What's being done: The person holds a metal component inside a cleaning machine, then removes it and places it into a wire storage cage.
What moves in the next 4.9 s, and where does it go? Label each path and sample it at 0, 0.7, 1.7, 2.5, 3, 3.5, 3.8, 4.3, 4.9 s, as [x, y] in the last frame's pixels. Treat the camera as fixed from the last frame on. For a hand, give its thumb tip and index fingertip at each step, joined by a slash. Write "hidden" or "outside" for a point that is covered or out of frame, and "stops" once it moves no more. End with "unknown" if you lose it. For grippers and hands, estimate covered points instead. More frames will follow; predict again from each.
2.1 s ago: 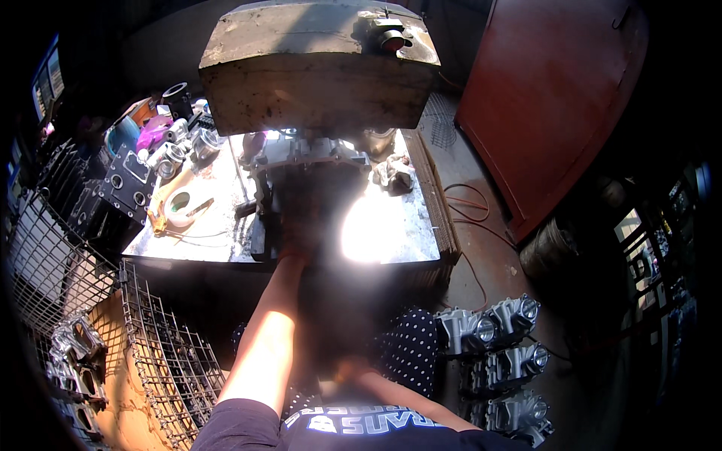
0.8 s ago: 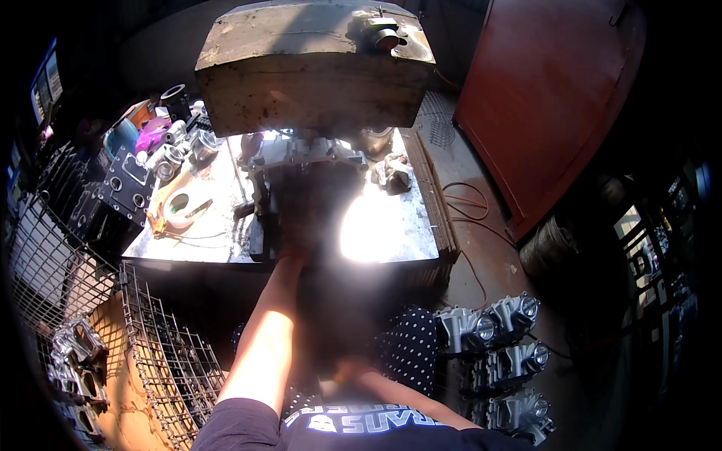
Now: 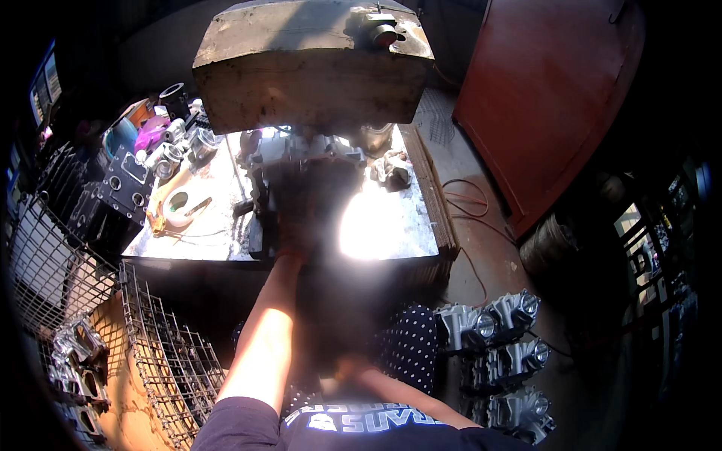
cast aluminium housing: [309, 188] [307, 183] [285, 177] [285, 177] [279, 173] [282, 172] [289, 172] [308, 185] [310, 194]
left hand: [316, 220]/[312, 194] [313, 213]/[308, 193] [290, 207]/[289, 187] [295, 201]/[293, 176] [287, 200]/[285, 176] [290, 203]/[290, 180] [293, 209]/[292, 185] [319, 210]/[310, 190] [314, 217]/[310, 199]
right hand: [343, 370]/[339, 367] [342, 370]/[339, 367] [327, 383]/[322, 374] [320, 384]/[312, 384] [330, 387]/[324, 391] [324, 382]/[316, 384] [335, 384]/[329, 378] [337, 374]/[334, 372] [345, 378]/[344, 374]

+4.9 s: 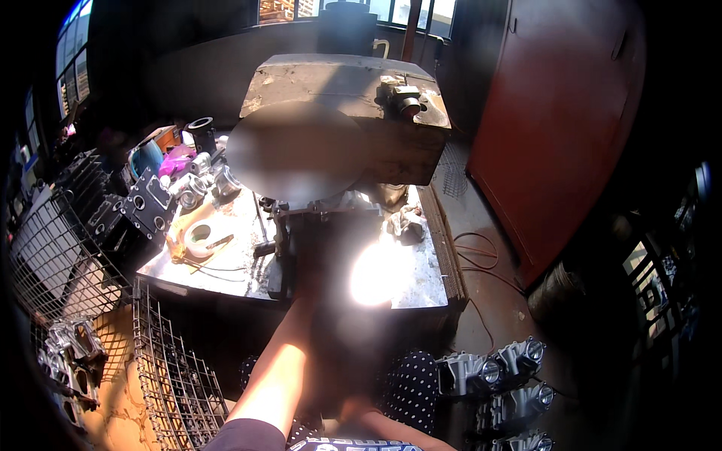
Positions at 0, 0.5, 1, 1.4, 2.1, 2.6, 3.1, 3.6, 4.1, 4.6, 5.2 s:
right hand: [348, 418]/[346, 414] [348, 419]/[344, 415] [348, 418]/[342, 414] [347, 419]/[344, 415] [346, 420]/[342, 416] [336, 386]/[335, 375] [370, 273]/[378, 262] [382, 264]/[395, 268] [388, 272]/[394, 272] [378, 265]/[386, 277] [373, 268]/[378, 261]

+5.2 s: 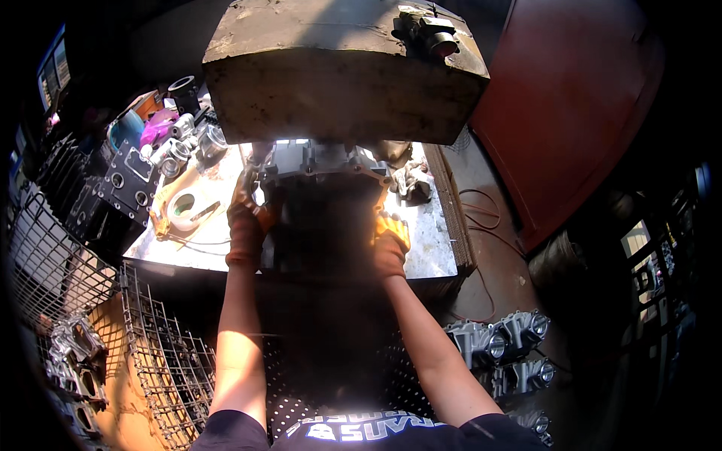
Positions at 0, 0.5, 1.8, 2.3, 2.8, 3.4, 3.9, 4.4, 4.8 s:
cast aluminium housing: [324, 203] [321, 204] [322, 203] [322, 223] [484, 368] [440, 408] [433, 395] [452, 360] hidden
left hand: [278, 189]/[253, 169] [267, 190]/[273, 181] [276, 185]/[279, 177] [254, 215]/[272, 197] [458, 414]/[494, 388] [374, 358]/[399, 338] [178, 378]/[174, 354] unknown
right hand: [377, 231]/[381, 223] [379, 232]/[379, 225] [372, 235]/[376, 222] [396, 246]/[395, 231] [569, 359]/[554, 315] [463, 407]/[469, 401] [452, 408]/[455, 402] [391, 336]/[389, 329] [150, 354]/[133, 339]

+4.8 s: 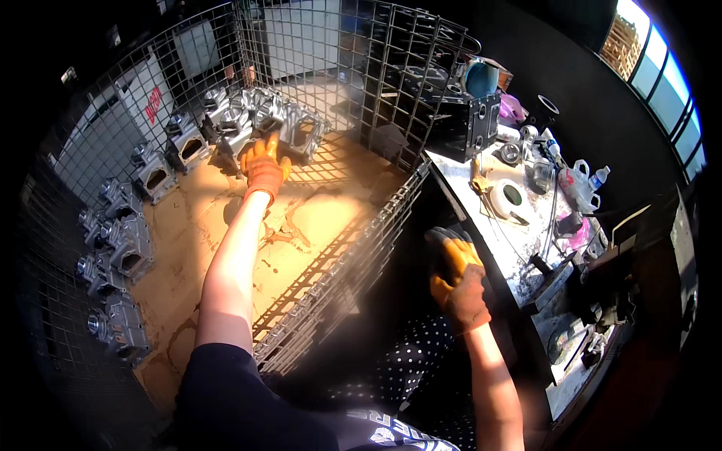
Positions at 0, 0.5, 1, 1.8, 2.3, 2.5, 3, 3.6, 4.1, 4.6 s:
cast aluminium housing: [293, 126] [292, 131] [283, 166] [435, 266] [541, 353] [561, 337] [575, 300] [572, 301] [562, 297] [568, 304]
left hand: [286, 162]/[276, 133] [283, 113]/[261, 98] [276, 139]/[260, 110] [489, 164]/[488, 116] [553, 339]/[568, 319] [554, 313]/[563, 301] [558, 273]/[575, 264] [560, 266]/[567, 261] [571, 271]/[576, 267] [577, 268]/[583, 261]
right hand: [435, 258]/[440, 233] [359, 229]/[365, 230] [361, 223]/[364, 225] [489, 308]/[499, 287] [576, 402]/[579, 376] [592, 386]/[594, 369] [600, 340]/[601, 333] [603, 341]/[612, 342] unknown

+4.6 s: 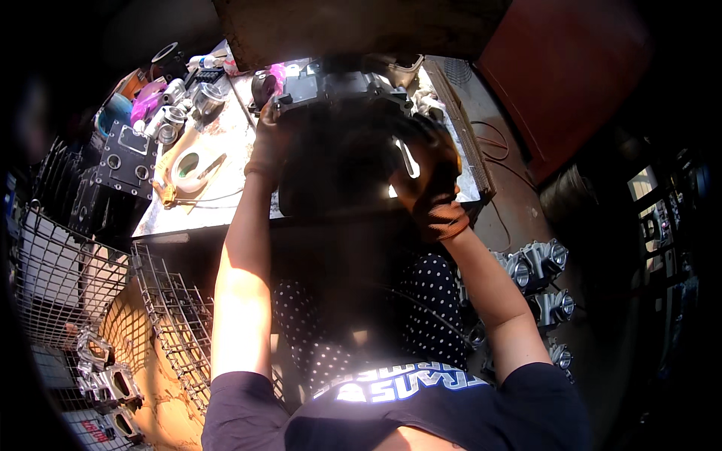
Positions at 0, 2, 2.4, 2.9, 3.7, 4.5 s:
cast aluminium housing: [341, 130] [342, 131] [345, 130] [340, 129] [341, 131] [362, 129]
left hand: [291, 113]/[292, 99] [342, 165]/[343, 139] [350, 161]/[352, 136] [346, 153]/[344, 141] [347, 150]/[346, 125] [358, 158]/[352, 135]
right hand: [401, 161]/[411, 129] [385, 143]/[387, 146] [386, 145]/[389, 146] [392, 208]/[400, 188] [542, 24]/outside outside

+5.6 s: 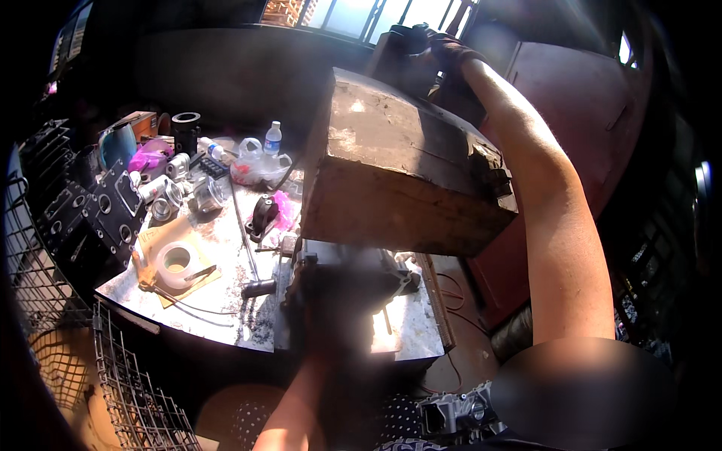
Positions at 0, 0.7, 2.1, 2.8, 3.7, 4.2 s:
cast aluminium housing: [350, 284] [355, 287] [339, 288] [335, 286] stops
left hand: [346, 311]/[340, 287] [347, 307]/[346, 287] [337, 305]/[342, 285] stops
right hand: [428, 58]/[426, 47] [469, 96]/[467, 83] [314, 444]/[315, 432] stops

